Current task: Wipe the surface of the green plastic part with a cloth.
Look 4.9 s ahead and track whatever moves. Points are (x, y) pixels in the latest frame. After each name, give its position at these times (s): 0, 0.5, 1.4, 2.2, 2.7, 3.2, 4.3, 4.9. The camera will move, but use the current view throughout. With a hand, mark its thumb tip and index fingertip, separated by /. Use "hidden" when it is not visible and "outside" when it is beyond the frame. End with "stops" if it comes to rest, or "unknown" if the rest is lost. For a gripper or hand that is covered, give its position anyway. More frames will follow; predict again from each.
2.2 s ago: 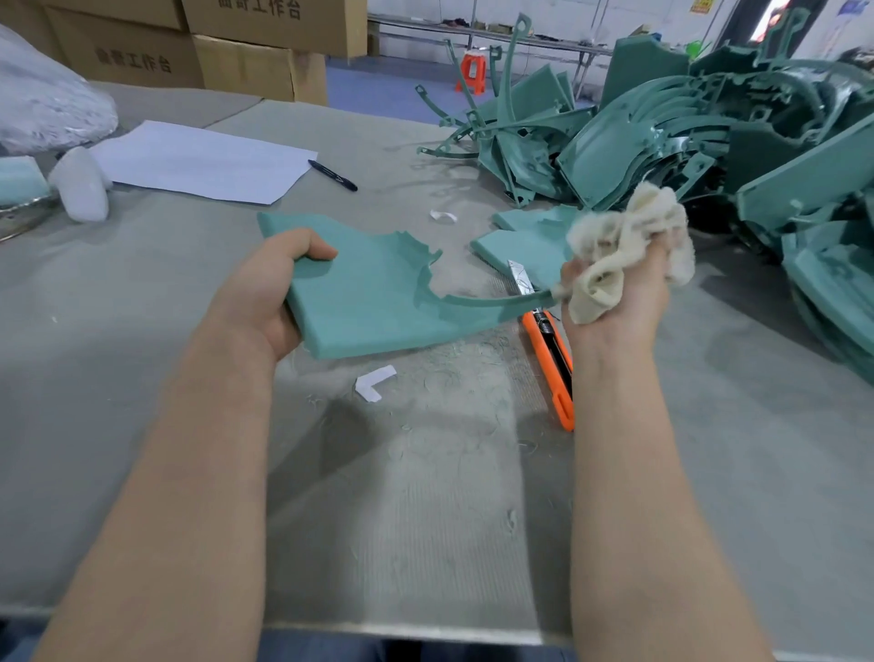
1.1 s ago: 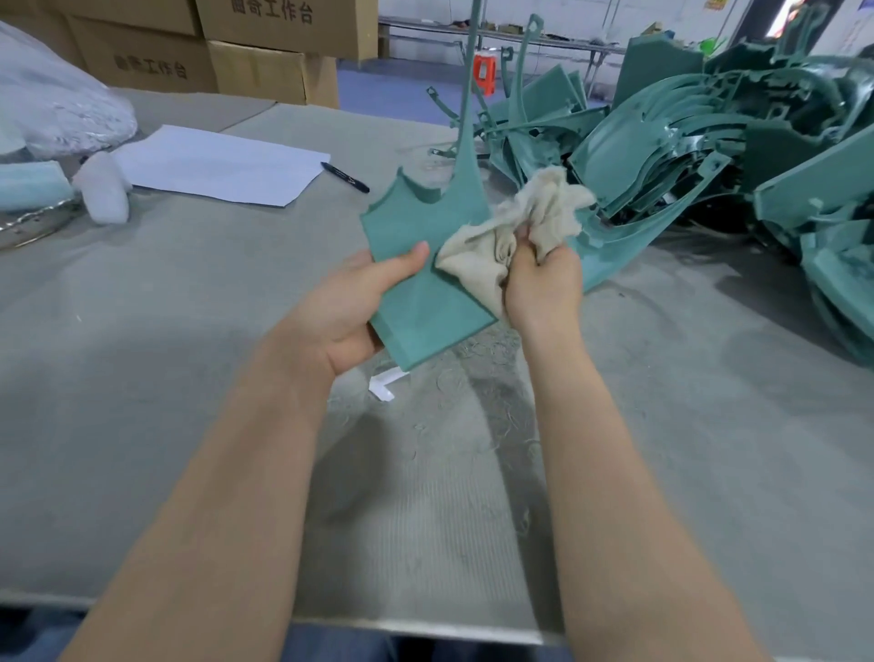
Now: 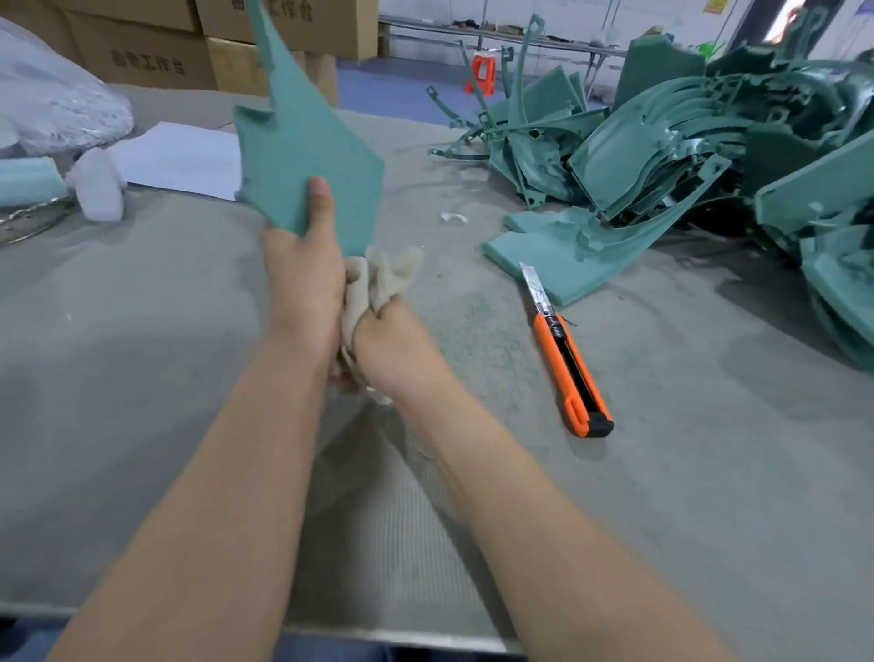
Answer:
green plastic part: (311, 161) (450, 198) (407, 259) (512, 286) (492, 278) (464, 260) (470, 274) (444, 299)
off-white cloth: (374, 289) hidden hidden (512, 198) (444, 167) (355, 194) (409, 251) (385, 243)
left hand: (320, 183)/(331, 183) (409, 202)/(452, 197) (278, 170)/(403, 162) (511, 203)/(503, 146) (448, 197)/(431, 178) (368, 205)/(366, 222) (441, 237)/(450, 222) (383, 213)/(417, 220)
right hand: (353, 273)/(338, 280) (422, 275)/(432, 244) (390, 222)/(436, 202) (452, 213)/(440, 203) (425, 285)/(390, 285) (507, 212)/(449, 232) (528, 207)/(537, 253) (450, 257)/(504, 276)

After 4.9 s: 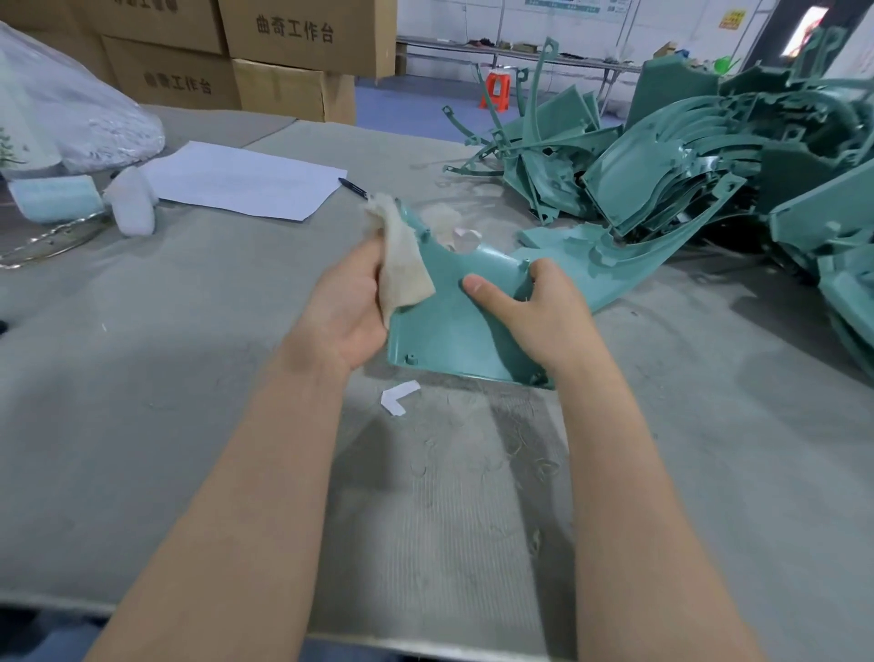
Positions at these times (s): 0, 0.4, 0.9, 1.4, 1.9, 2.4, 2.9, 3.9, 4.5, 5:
green plastic part: (457, 314) (507, 293) (484, 294) (520, 283) (478, 290) (508, 264) (531, 237) (485, 203) (450, 191) (495, 175)
off-white cloth: (402, 259) (457, 286) (427, 265) (455, 260) (428, 233) (446, 260) (443, 246) (411, 216) (345, 234) (401, 222)
left hand: (400, 230)/(432, 237) (455, 254)/(466, 282) (417, 232)/(397, 288) (456, 264)/(469, 264) (427, 228)/(415, 284) (445, 249)/(435, 308) (461, 251)/(471, 262) (438, 235)/(461, 241) (366, 215)/(401, 222) (447, 236)/(440, 218)
right hand: (464, 273)/(516, 292) (529, 233)/(551, 271) (506, 252)/(549, 224) (568, 215)/(580, 242) (488, 257)/(534, 296) (546, 219)/(583, 281) (586, 223)/(588, 285) (536, 203)/(574, 265) (490, 243)/(485, 250) (547, 200)/(529, 230)

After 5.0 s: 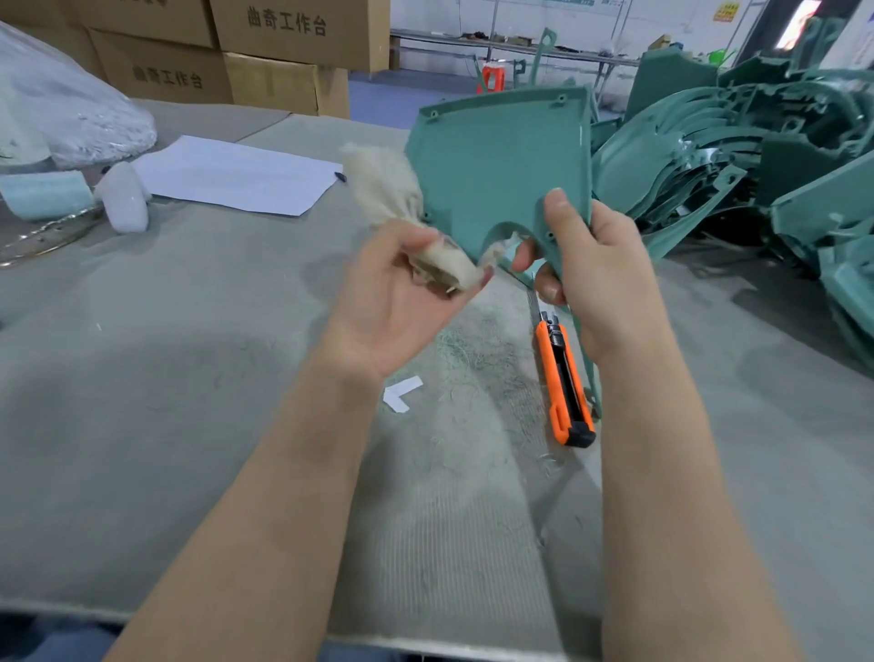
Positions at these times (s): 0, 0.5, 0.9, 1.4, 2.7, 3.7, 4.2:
green plastic part: (498, 166) (470, 182) (515, 191) (497, 216) (494, 262) (515, 236) (538, 224)
off-white cloth: (403, 216) (399, 231) (451, 231) (434, 230) (430, 219) (410, 259) (403, 264)
orange utility knife: (560, 371) (547, 413) (525, 381) stops
left hand: (451, 229)/(442, 211) (400, 214)/(429, 222) (460, 228)/(474, 232) (450, 223)/(456, 215) (415, 230)/(411, 251) (420, 237)/(426, 245) (415, 231)/(432, 227)
right hand: (552, 192)/(533, 222) (489, 213)/(479, 254) (533, 219)/(523, 242) (507, 236)/(498, 254) (530, 224)/(518, 230) (566, 225)/(553, 244) (595, 227)/(580, 235)

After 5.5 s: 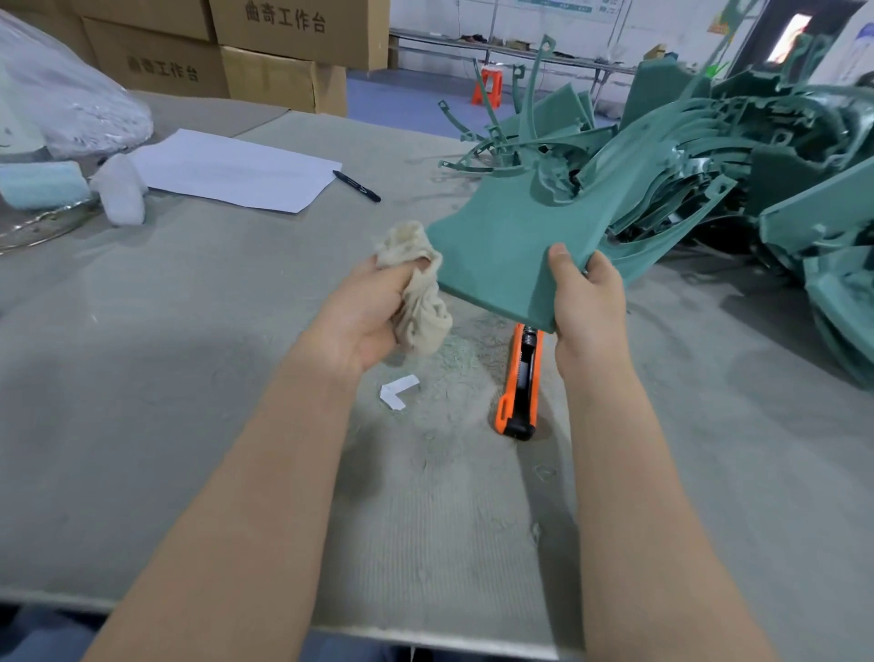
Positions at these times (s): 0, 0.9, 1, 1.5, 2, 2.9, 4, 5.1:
green plastic part: (516, 246) (495, 298) (491, 293) (500, 228) (481, 221) (445, 209) (468, 259) (424, 301)
off-white cloth: (417, 287) (425, 301) (421, 297) (406, 286) (495, 333) (514, 311) (584, 275) (631, 275)
left hand: (433, 259)/(437, 258) (454, 274)/(450, 279) (452, 269)/(450, 276) (401, 237)/(452, 246) (467, 285)/(463, 255) (444, 232)/(439, 210) (446, 267)/(452, 249) (401, 286)/(412, 266)
right hand: (553, 243)/(544, 246) (529, 256)/(511, 251) (526, 251)/(509, 247) (535, 234)/(523, 237) (507, 240)/(489, 261) (519, 228)/(504, 286) (568, 229)/(562, 280) (628, 261)/(621, 252)

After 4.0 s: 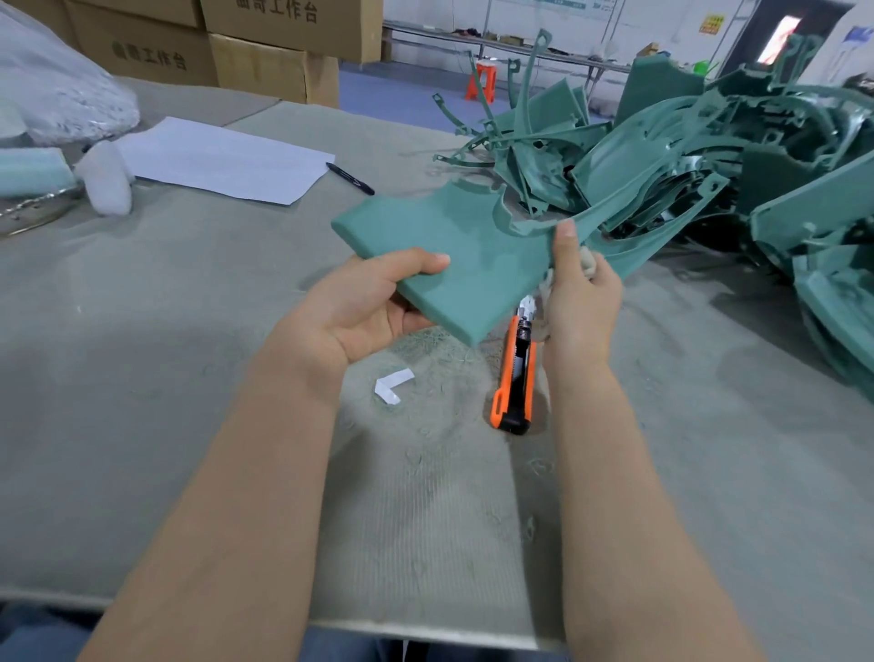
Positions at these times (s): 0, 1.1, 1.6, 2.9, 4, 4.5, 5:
green plastic part: (464, 252) (420, 295) (416, 305) (415, 274) (438, 238) (344, 186) (389, 196)
off-white cloth: (580, 270) (626, 271) (615, 264) (455, 244) (498, 235) (399, 289) (426, 206)
left hand: (443, 261)/(448, 243) (397, 280)/(408, 259) (384, 287)/(401, 273) (417, 281)/(432, 253) (436, 232)/(449, 223) (311, 179)/(339, 169) (409, 221)/(429, 202)
right hand: (565, 224)/(558, 275) (623, 256)/(617, 248) (648, 258)/(615, 260) (465, 277)/(466, 225) (502, 238)/(511, 206) (432, 283)/(404, 283) (450, 257)/(429, 217)

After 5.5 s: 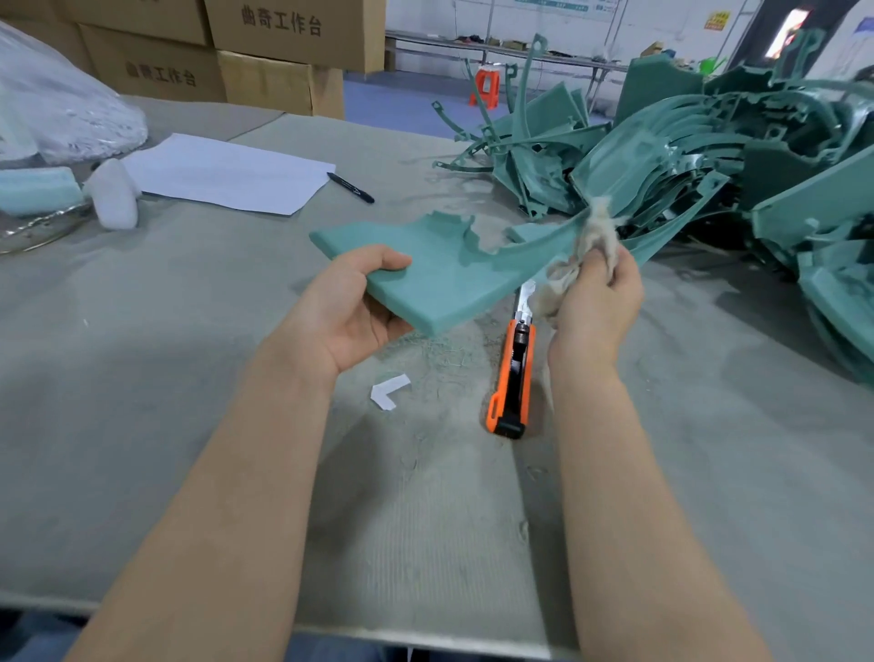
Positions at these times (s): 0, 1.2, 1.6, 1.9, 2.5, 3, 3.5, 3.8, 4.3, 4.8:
green plastic part: (434, 270) (460, 238) (475, 205) (355, 263) (477, 231) (467, 237) (447, 242) (458, 219) (444, 227) (431, 229)
off-white cloth: (582, 257) (445, 313) (465, 308) (438, 293) (387, 265) (386, 315) (451, 330) (463, 332) (536, 252) (486, 312)
left hand: (409, 264)/(417, 250) (432, 239)/(462, 237) (427, 184)/(494, 213) unknown
right hand: (591, 255)/(576, 241) (447, 268)/(443, 250) (494, 217)/(518, 244) (381, 250)/(422, 242) (499, 228)/(500, 226) (489, 253)/(447, 239) (463, 250)/(455, 246) (483, 226)/(468, 236) (496, 245)/(486, 234) (483, 224)/(471, 252)

